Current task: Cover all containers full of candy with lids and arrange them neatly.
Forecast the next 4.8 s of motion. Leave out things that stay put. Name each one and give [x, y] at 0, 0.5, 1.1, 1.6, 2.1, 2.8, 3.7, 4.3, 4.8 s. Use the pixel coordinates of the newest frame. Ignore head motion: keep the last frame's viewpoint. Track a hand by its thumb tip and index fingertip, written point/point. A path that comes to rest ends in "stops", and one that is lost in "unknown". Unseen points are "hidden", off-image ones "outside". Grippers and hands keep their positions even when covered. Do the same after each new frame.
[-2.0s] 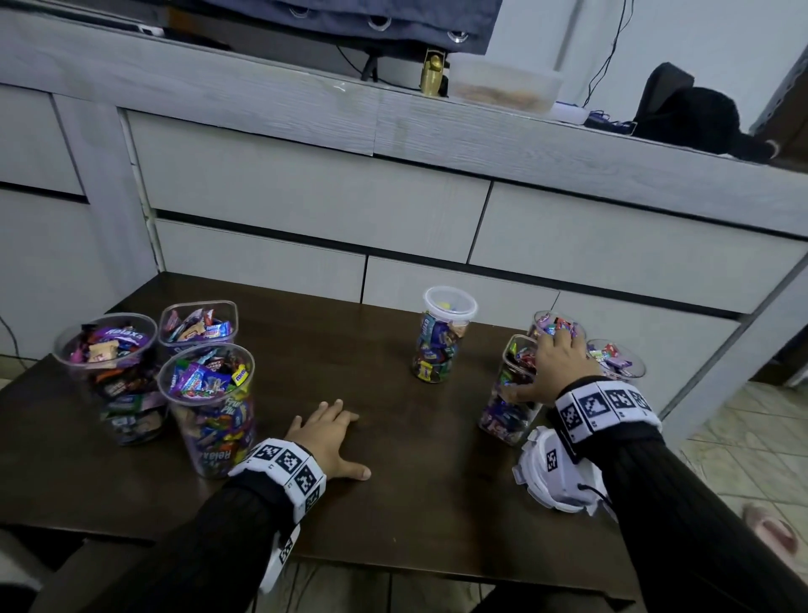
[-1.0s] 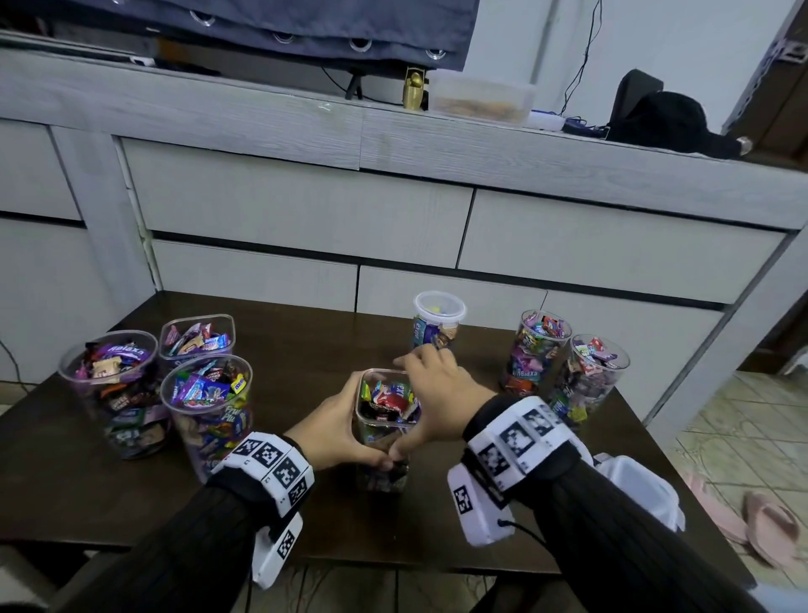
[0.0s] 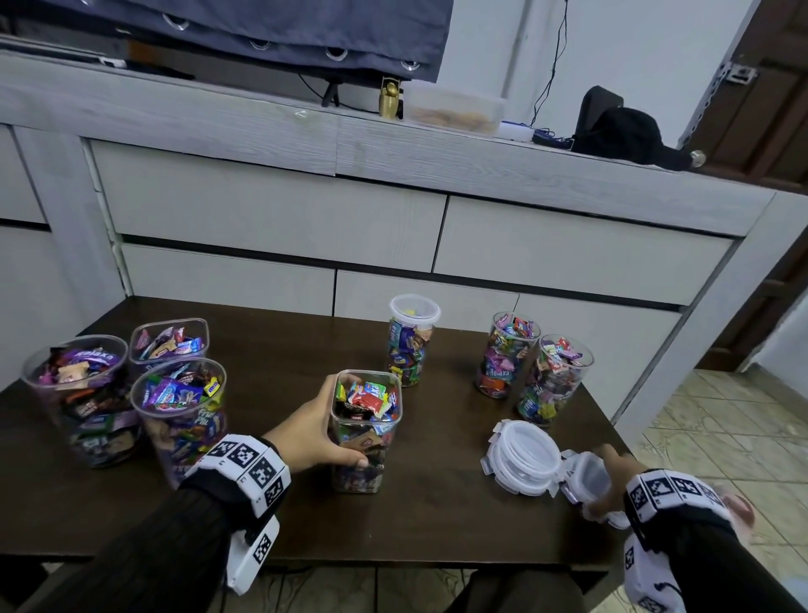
square clear candy container: [364, 430] [363, 429] [362, 443] [358, 446] [360, 445] [363, 443] [364, 442] [370, 436] [373, 435]
square clip-on plastic lid: [586, 478] [535, 392] [356, 388] [350, 392] [356, 387] [359, 391] [363, 393] [374, 387] [373, 383]
left hand: [366, 466]/[363, 380] [366, 463]/[362, 379] [368, 459]/[368, 392] [367, 461]/[375, 400] [368, 461]/[373, 399] [370, 461]/[376, 399] [372, 454]/[372, 380] [363, 446]/[351, 387] [375, 447]/[368, 379]
right hand: [580, 511]/[596, 456] [520, 422]/[528, 370] [347, 413]/[352, 358] [343, 423]/[344, 365] [345, 423]/[348, 364] [353, 434]/[336, 360] [349, 438]/[352, 381] [390, 423]/[374, 376] [360, 415]/[360, 374]

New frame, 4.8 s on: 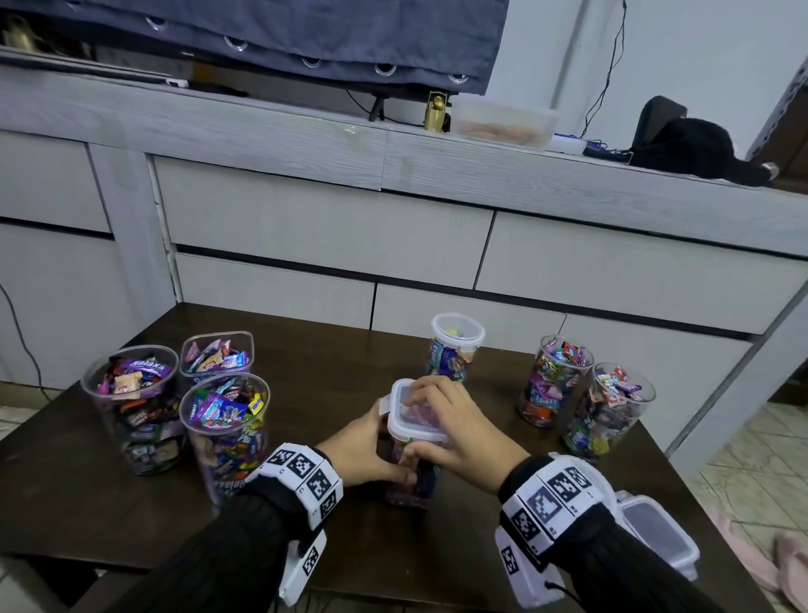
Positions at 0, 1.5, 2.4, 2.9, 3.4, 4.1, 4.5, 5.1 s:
square clear candy container: [412, 461] [406, 417] [399, 361] stops
round clear candy container with pink wrappers: [554, 380] [554, 380] [554, 380] [528, 375] [460, 434] [398, 454] [401, 453] [395, 464]
square clip-on plastic lid: [418, 411] [414, 371] [400, 328] stops
round clip-on plastic lid: hidden [578, 490] [578, 490] [578, 490] hidden hidden [560, 481] [395, 411]
left hand: [415, 476]/[408, 401] [376, 496]/[362, 439] [376, 495]/[361, 439] [376, 496]/[360, 441] [384, 499]/[369, 437] [401, 493]/[390, 408] [403, 493]/[394, 413] [401, 487]/[400, 414]
right hand: [403, 444]/[404, 399] [422, 420]/[397, 365] [511, 342]/[545, 300] [525, 362]/[569, 353] [444, 431]/[478, 388] [470, 425]/[501, 395] [538, 486]/[556, 441] [375, 443]/[368, 382]

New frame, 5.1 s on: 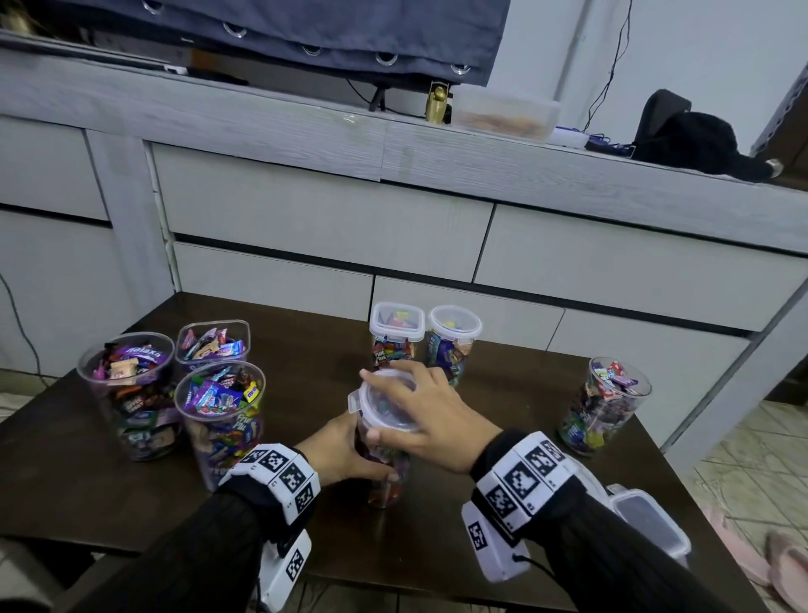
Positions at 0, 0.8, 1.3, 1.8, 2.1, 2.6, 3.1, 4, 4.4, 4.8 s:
round clear candy container with pink wrappers: [389, 452] [389, 461] [399, 445] [404, 449] [408, 460] [410, 460] [495, 397] [496, 352] stops
round clear candy container with mixed wrappers: [603, 406] [603, 406] [603, 406] [603, 406] [603, 406] [603, 406] [603, 406] [585, 407] [544, 399] [441, 424]
round clip-on plastic lid: [390, 401] [397, 417] [405, 400] [411, 404] [416, 416] [419, 421] [509, 362] [508, 325] stops
left hand: [396, 476]/[396, 405] [397, 479]/[404, 398] [387, 471]/[374, 399] [405, 467]/[398, 393] [426, 485]/[413, 401] [428, 494]/[418, 411] [388, 493]/[358, 425] [387, 492]/[355, 427] [379, 479]/[358, 425] [417, 474]/[399, 387]
right hand: [369, 432]/[363, 371] [380, 448]/[381, 401] [436, 424]/[408, 406] [426, 438]/[403, 404] [388, 447]/[400, 404] [409, 462]/[395, 399] [517, 387]/[508, 353] [573, 394]/[622, 371] [540, 392]/[573, 355] [435, 435]/[444, 367]

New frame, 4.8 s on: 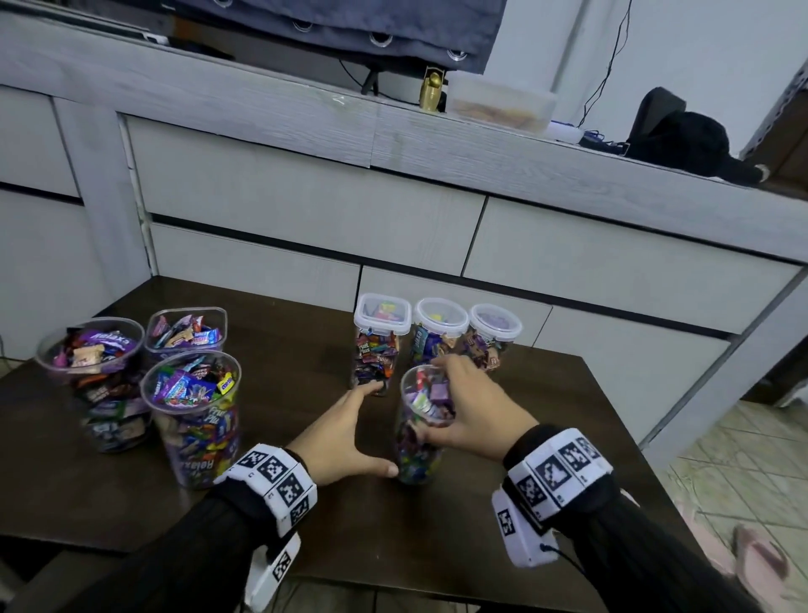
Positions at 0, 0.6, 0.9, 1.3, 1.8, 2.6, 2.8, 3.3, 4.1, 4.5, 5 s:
round clear candy container with mixed wrappers: [422, 426] [387, 451] [388, 451] [389, 451] [380, 460] [382, 459] [381, 459] [378, 462] [395, 451] [393, 449] [392, 444]
round clip-on plastic lid: [550, 485] [550, 485] [548, 477] [469, 390] [383, 414] [398, 409] [393, 410] [387, 414] [406, 402] stops
left hand: [398, 471]/[383, 381] [391, 490]/[392, 406] [393, 491]/[390, 405] [391, 491]/[388, 403] [393, 482]/[400, 408] [394, 486]/[392, 399] [394, 486]/[395, 402] [395, 485]/[403, 415] [411, 470]/[405, 384] [406, 471]/[402, 388] [397, 471]/[391, 383]
right hand: [417, 432]/[429, 361] [505, 461]/[531, 412] [530, 485]/[547, 456] [447, 421]/[451, 364] [366, 438]/[366, 377] [385, 424]/[381, 368] [375, 428]/[373, 373] [370, 433]/[370, 373] [401, 445]/[426, 397] [382, 430]/[420, 395] [399, 433]/[421, 390]

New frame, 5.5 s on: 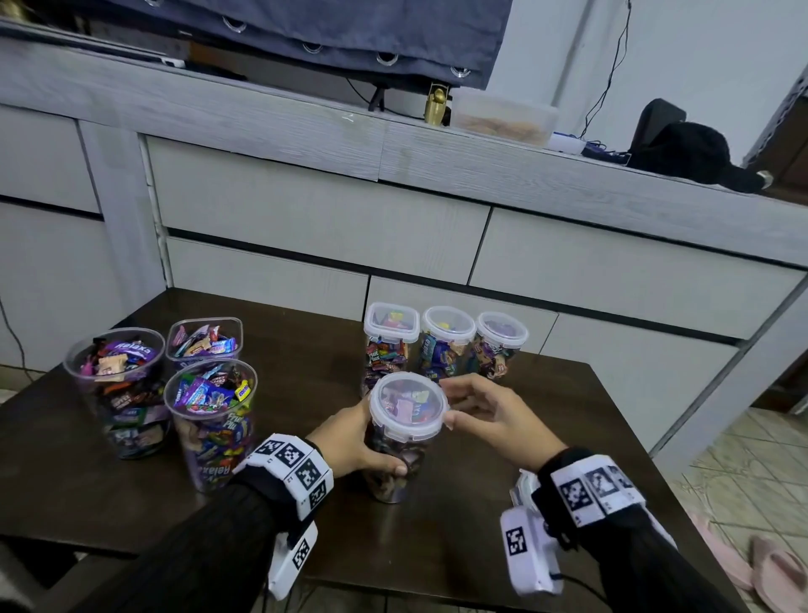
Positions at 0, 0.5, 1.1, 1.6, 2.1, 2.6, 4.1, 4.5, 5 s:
round clear candy container with mixed wrappers: [399, 447] [403, 453] [438, 439] [515, 381] [526, 377] [542, 377] stops
round clear candy container with blue wrappers: [213, 425] [213, 425] [213, 425] [213, 425] [213, 425] [213, 425] [383, 443] [425, 447] [415, 463]
round clip-on plastic lid: [408, 404] [409, 410] [451, 401] [538, 351] [548, 348] stops
round clip-on plastic lid: hidden hidden hidden [548, 498] [548, 498] [543, 493] [528, 445] [500, 388] [424, 414]
left hand: [407, 470]/[398, 393] [413, 478]/[406, 391] [385, 496]/[385, 422] [376, 500]/[369, 441] [377, 469]/[377, 431] [298, 393]/[277, 348] [420, 458]/[407, 370] [456, 468]/[410, 357] [444, 463]/[425, 397]
right hand: [441, 419]/[439, 384] [423, 455]/[406, 397] [448, 439]/[432, 386] [538, 377]/[538, 345] [537, 386]/[583, 357] [522, 505]/[553, 459] [502, 466]/[524, 413] [473, 409]/[488, 350] [408, 442]/[406, 384]

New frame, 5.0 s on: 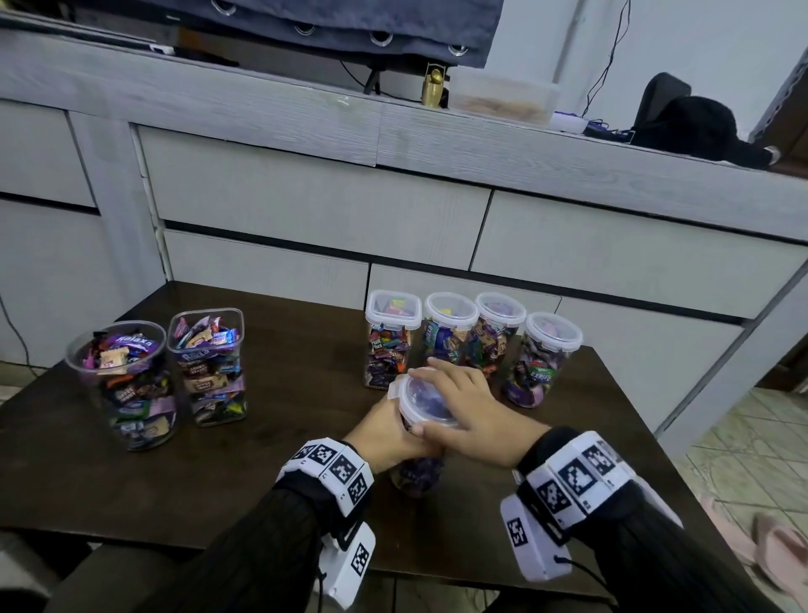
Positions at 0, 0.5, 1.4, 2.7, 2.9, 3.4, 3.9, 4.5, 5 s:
round clear candy container with blue wrappers: [420, 449] [425, 439] [416, 437] [418, 449] [462, 425] [484, 374] [492, 370] stops
square clear candy container: [211, 367] [211, 367] [211, 367] [211, 367] [211, 367] [211, 367] [211, 367] [257, 386] [405, 431]
round clip-on plastic lid: [428, 399] [434, 395] [425, 395] [432, 408] [476, 387] [496, 336] [504, 337] stops
square clip-on plastic lid: [653, 509] [653, 509] [653, 509] [653, 509] [653, 509] hidden hidden [626, 509] [597, 493]
left hand: [449, 447]/[428, 383] [431, 445]/[427, 372] [403, 437]/[390, 388] [436, 487]/[426, 392] [398, 477]/[396, 411] [384, 479]/[367, 427] [289, 327]/[247, 274] [290, 370]/[266, 322] [422, 442]/[423, 349]
right hand: [413, 428]/[409, 370] [450, 422]/[429, 375] [460, 423]/[437, 392] [413, 451]/[408, 383] [461, 426]/[461, 369] [499, 363]/[490, 323] [529, 429]/[552, 403] [588, 529]/[615, 461] [578, 504]/[587, 450]

